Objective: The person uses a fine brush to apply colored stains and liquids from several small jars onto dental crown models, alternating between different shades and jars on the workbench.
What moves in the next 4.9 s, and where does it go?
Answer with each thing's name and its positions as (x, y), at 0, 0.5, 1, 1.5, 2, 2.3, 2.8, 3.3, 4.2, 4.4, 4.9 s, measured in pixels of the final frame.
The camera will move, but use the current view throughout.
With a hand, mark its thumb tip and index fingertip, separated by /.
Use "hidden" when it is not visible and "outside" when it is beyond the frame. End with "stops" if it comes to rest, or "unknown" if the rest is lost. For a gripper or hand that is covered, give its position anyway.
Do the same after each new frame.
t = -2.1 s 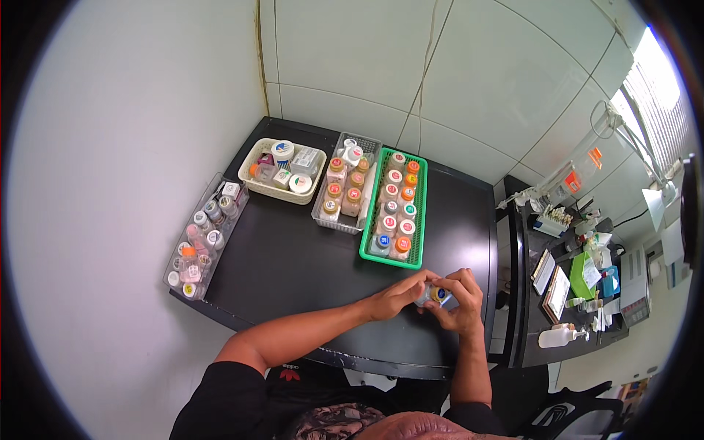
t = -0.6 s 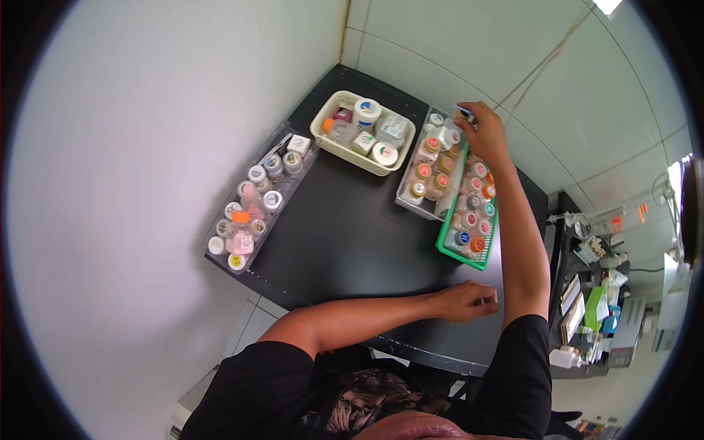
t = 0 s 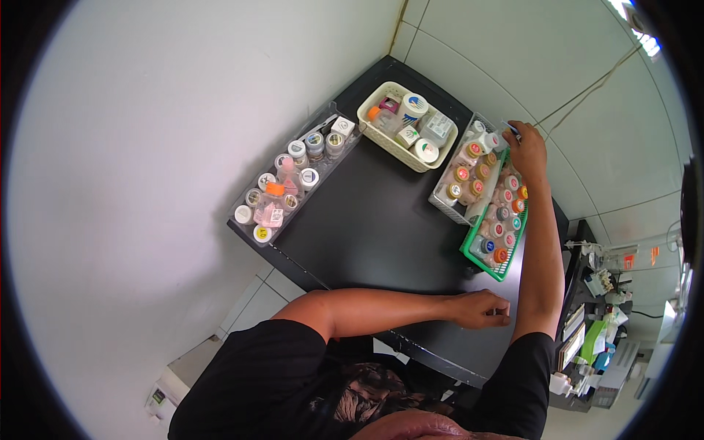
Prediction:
clear jar of pink powder with orange flip cap: (272, 207) (272, 207) (272, 207) (273, 212) (274, 209) (291, 230) (505, 296) (492, 285) (480, 290) stops
thin blue double-ended spatula tool: (513, 129) (513, 130) (521, 122) (432, 128) (306, 151) (339, 226) (528, 326) (505, 303) (557, 313) (555, 306) (529, 274)
left hand: (509, 321)/(498, 318) (511, 323)/(502, 319) (510, 323)/(501, 319) (494, 323)/(502, 316) (490, 319)/(497, 313) (494, 321)/(500, 317) (503, 256)/(513, 278) (490, 296)/(503, 263) (477, 298)/(497, 279) (480, 299)/(498, 285) (479, 304)/(494, 282)
right hand: (508, 132)/(512, 122) (506, 131)/(508, 120) (510, 116)/(512, 104) (306, 194)/(276, 187) (284, 187)/(281, 185) (335, 225)/(318, 214) (529, 321)/(531, 298) (505, 284)/(511, 272) (549, 307)/(560, 295) (562, 306)/(561, 300) (544, 275)/(537, 272)

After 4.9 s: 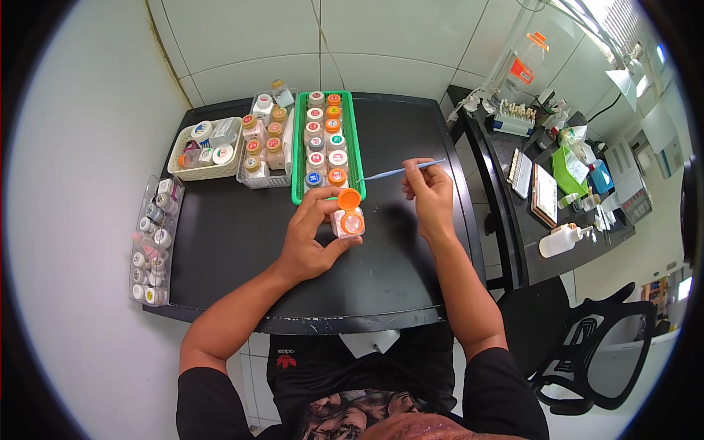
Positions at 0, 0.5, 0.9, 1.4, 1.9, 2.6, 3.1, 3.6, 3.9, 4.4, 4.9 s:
clear jar of pink powder with orange flip cap: (348, 223) (347, 214) (350, 222) (363, 220) (371, 213) (372, 214) (373, 209) (374, 207) (373, 206) (378, 207) (379, 210)
thin blue double-ended spatula tool: (401, 170) (441, 183) (396, 232) (401, 217) (398, 206) (397, 212) (397, 211) (401, 207) (399, 211) (401, 209) (401, 205)
left hand: (359, 237)/(348, 205) (355, 230)/(342, 198) (358, 231)/(347, 199) (360, 237)/(353, 199) (361, 237)/(352, 196) (361, 237)/(352, 197) (361, 240)/(354, 190) (357, 232)/(355, 188) (357, 232)/(356, 190) (355, 228)/(357, 185) (359, 241)/(360, 184)
right hand: (416, 157)/(409, 162) (470, 174)/(449, 171) (378, 246)/(393, 222) (388, 216)/(393, 212) (404, 198)/(398, 200) (397, 207)/(393, 202) (405, 205)/(396, 202) (397, 204)/(396, 198) (391, 209)/(392, 203) (406, 203)/(397, 203) (409, 202)/(399, 200)

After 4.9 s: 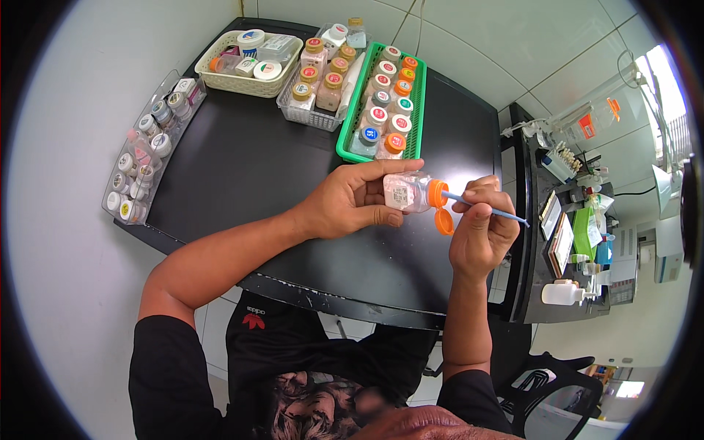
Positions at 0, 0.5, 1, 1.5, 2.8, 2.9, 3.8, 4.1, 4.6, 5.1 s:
clear jar of pink powder with orange flip cap: (412, 192) (414, 194) (414, 199) (416, 195) (412, 198) (413, 198) (392, 195) (387, 200) (387, 201) (379, 202)
thin blue double-ended spatula tool: (466, 202) (470, 205) (469, 205) (470, 207) (468, 213) (469, 213) (437, 234) (442, 238) (438, 246) (426, 250)
left hand: (401, 222)/(421, 161) (401, 221)/(420, 164) (401, 227)/(423, 165) (401, 215)/(415, 168) (399, 223)/(419, 174) (399, 223)/(417, 173) (397, 214)/(407, 173) (395, 218)/(397, 179) (391, 218)/(407, 175) (392, 220)/(396, 178)
right hand: (480, 205)/(463, 196) (486, 201)/(468, 197) (483, 203)/(463, 194) (488, 202)/(468, 197) (478, 206)/(462, 204) (479, 205)/(462, 204) (407, 224)/(426, 214) (405, 227)/(426, 218) (400, 236)/(422, 225) (393, 240)/(417, 230)

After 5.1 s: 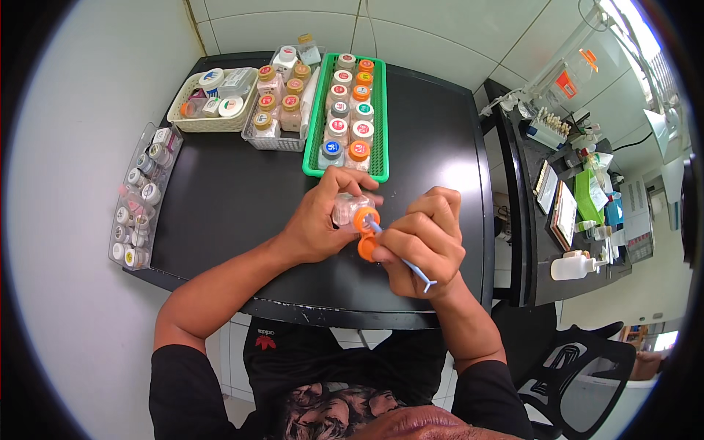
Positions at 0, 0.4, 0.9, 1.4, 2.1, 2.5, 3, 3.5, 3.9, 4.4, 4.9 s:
thin blue double-ended spatula tool: (398, 253) (407, 243) (390, 249) (403, 241) (397, 238) (409, 233) (393, 244) (401, 247) (403, 242) (398, 244) (409, 235)
right hand: (364, 248)/(385, 235) (368, 240)/(387, 226) (360, 242)/(378, 227) (369, 241)/(386, 227) (367, 232)/(384, 221) (376, 232)/(393, 218) (362, 245)/(378, 230) (362, 245)/(379, 230) (367, 239)/(386, 225) (361, 241)/(381, 228) (370, 230)/(388, 222)

